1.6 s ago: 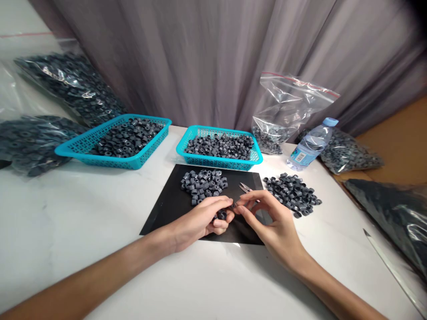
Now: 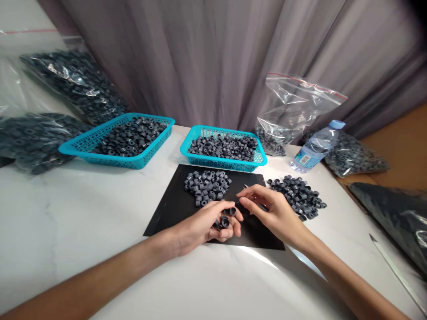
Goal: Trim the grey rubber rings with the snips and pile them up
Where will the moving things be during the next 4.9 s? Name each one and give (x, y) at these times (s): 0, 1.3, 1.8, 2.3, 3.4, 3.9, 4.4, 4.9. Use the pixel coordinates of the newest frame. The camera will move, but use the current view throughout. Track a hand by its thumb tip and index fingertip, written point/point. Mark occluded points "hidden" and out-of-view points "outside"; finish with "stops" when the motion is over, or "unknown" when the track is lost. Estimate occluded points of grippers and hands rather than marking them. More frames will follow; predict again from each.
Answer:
left hand: (238, 203)/(242, 220) (237, 207)/(240, 223) (239, 208)/(244, 220) (242, 208)/(243, 219) (231, 201)/(239, 213) (234, 207)/(240, 214) (236, 203)/(238, 211) (232, 195)/(230, 212)
right hand: (243, 198)/(238, 199) (239, 198)/(229, 183) (239, 198)/(230, 188) (245, 195)/(243, 196) (238, 204)/(239, 211) (238, 202)/(243, 213) (242, 200)/(243, 208) (242, 201)/(245, 209)

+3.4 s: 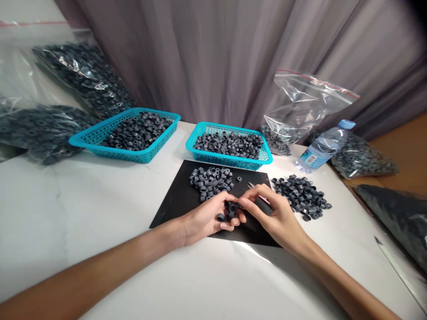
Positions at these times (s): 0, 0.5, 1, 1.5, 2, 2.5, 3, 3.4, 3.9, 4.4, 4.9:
left hand: (236, 197)/(243, 209) (238, 203)/(244, 209) (240, 199)/(242, 207) (237, 191)/(235, 207) (240, 183)/(236, 208) (243, 184)/(232, 211) (239, 190)/(236, 210) (249, 189)/(239, 209) (244, 184)/(237, 209) (241, 189)/(232, 210) (237, 194)/(234, 207)
right hand: (243, 200)/(244, 207) (243, 198)/(248, 209) (247, 196)/(247, 204) (247, 197)/(249, 205) (248, 201)/(249, 205) (245, 213)/(233, 210) (244, 199)/(242, 205) (247, 196)/(241, 202) (244, 194)/(241, 198) (240, 204)/(231, 209) (242, 204)/(238, 205)

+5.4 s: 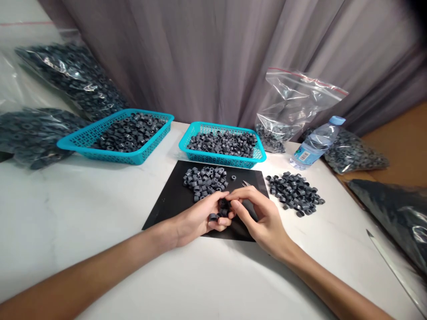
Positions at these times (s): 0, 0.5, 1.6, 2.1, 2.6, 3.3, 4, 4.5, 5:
grey rubber ring: (234, 177) (234, 177) hidden hidden (234, 194) (231, 196) (225, 204) hidden hidden
right hand: (236, 204)/(229, 203) (233, 202)/(231, 197) (241, 200)/(227, 184) (239, 197)/(230, 182) (241, 195)/(237, 194) (237, 196)/(235, 195) (231, 205)/(229, 206) (234, 196)/(232, 197) (234, 195)/(230, 199)

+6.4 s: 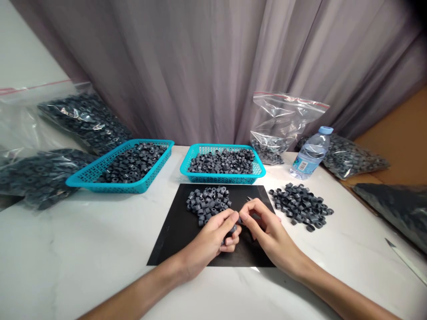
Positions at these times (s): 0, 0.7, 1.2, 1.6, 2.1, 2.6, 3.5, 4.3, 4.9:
pink-handled snips: (252, 201) (261, 207) (258, 199) (257, 208) (250, 212) (253, 208) (250, 213) stops
handful of grey rubber rings: (231, 231) (226, 224) (222, 212) (221, 207) (219, 206) (219, 206) (216, 212) stops
grey rubber ring: (239, 220) (237, 210) (236, 204) (232, 201) (233, 202) (235, 202) (235, 206) stops
left hand: (244, 212)/(239, 226) (237, 200)/(248, 216) (237, 201)/(242, 205) (231, 201)/(234, 202) (230, 200)/(236, 203) (234, 199)/(242, 200) (232, 204)/(242, 200) (233, 206)/(241, 202) (233, 208)/(243, 201)
right hand: (244, 214)/(243, 221) (254, 210)/(257, 203) (264, 200)/(262, 210) (259, 217)/(249, 210) (255, 223)/(246, 204) (259, 217)/(247, 206) (259, 221)/(247, 203) stops

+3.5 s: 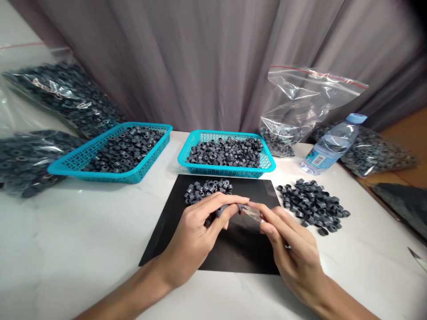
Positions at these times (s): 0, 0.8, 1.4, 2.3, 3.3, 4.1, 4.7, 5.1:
pink-handled snips: (257, 217) (256, 216) (256, 217) (253, 216) (253, 216) (264, 207) (271, 211) (281, 216)
handful of grey rubber rings: (216, 215) (216, 216) (216, 218) (215, 217) (216, 217) (216, 215) (220, 217) (222, 221)
grey rubber ring: (240, 209) (240, 210) (241, 211) (239, 210) (239, 210) (238, 207) (244, 208) (248, 213)
left hand: (236, 206)/(248, 202) (237, 209)/(247, 204) (237, 211)/(250, 204) (234, 210)/(250, 204) (235, 210)/(249, 204) (233, 208)/(246, 201) (240, 213)/(251, 204) (243, 219)/(254, 210)
right hand: (266, 226)/(255, 205) (265, 229)/(254, 204) (263, 227)/(253, 205) (262, 227)/(250, 205) (261, 226)/(251, 204) (272, 218)/(262, 197) (271, 218)/(263, 199) (256, 224)/(260, 206)

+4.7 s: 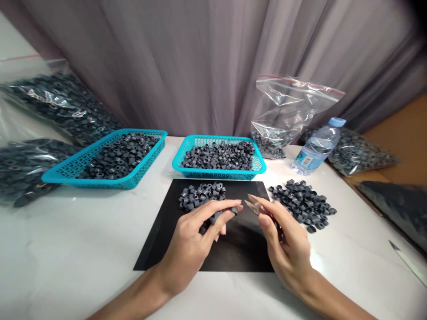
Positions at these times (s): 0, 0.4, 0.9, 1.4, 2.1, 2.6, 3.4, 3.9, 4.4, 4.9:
pink-handled snips: (260, 212) (269, 216) (269, 222) (271, 228) (253, 213) (263, 210) (266, 203) (260, 210) (264, 211) (286, 180)
handful of grey rubber rings: (212, 220) (215, 223) (217, 225) (221, 223) (214, 210) (211, 215) (211, 213) (215, 216) (222, 222) (231, 229)
grey rubber ring: (234, 210) (238, 215) (244, 217) (245, 221) (267, 180) stops
left hand: (232, 215)/(241, 206) (235, 220)/(245, 211) (235, 223)/(247, 212) (238, 221)/(242, 218) (223, 201)/(228, 204) (228, 211)/(207, 223) (238, 219)/(235, 224) (244, 218)/(241, 218) (244, 213)/(232, 227) (242, 216)/(237, 231)
right hand: (261, 219)/(253, 201) (247, 225)/(251, 208) (252, 222)/(251, 215) (256, 225)/(252, 222) (245, 215)/(247, 220) (260, 213)/(255, 211) (261, 206)/(262, 211) (245, 220)/(247, 225) (247, 219)/(250, 228) (287, 183)/(277, 183)

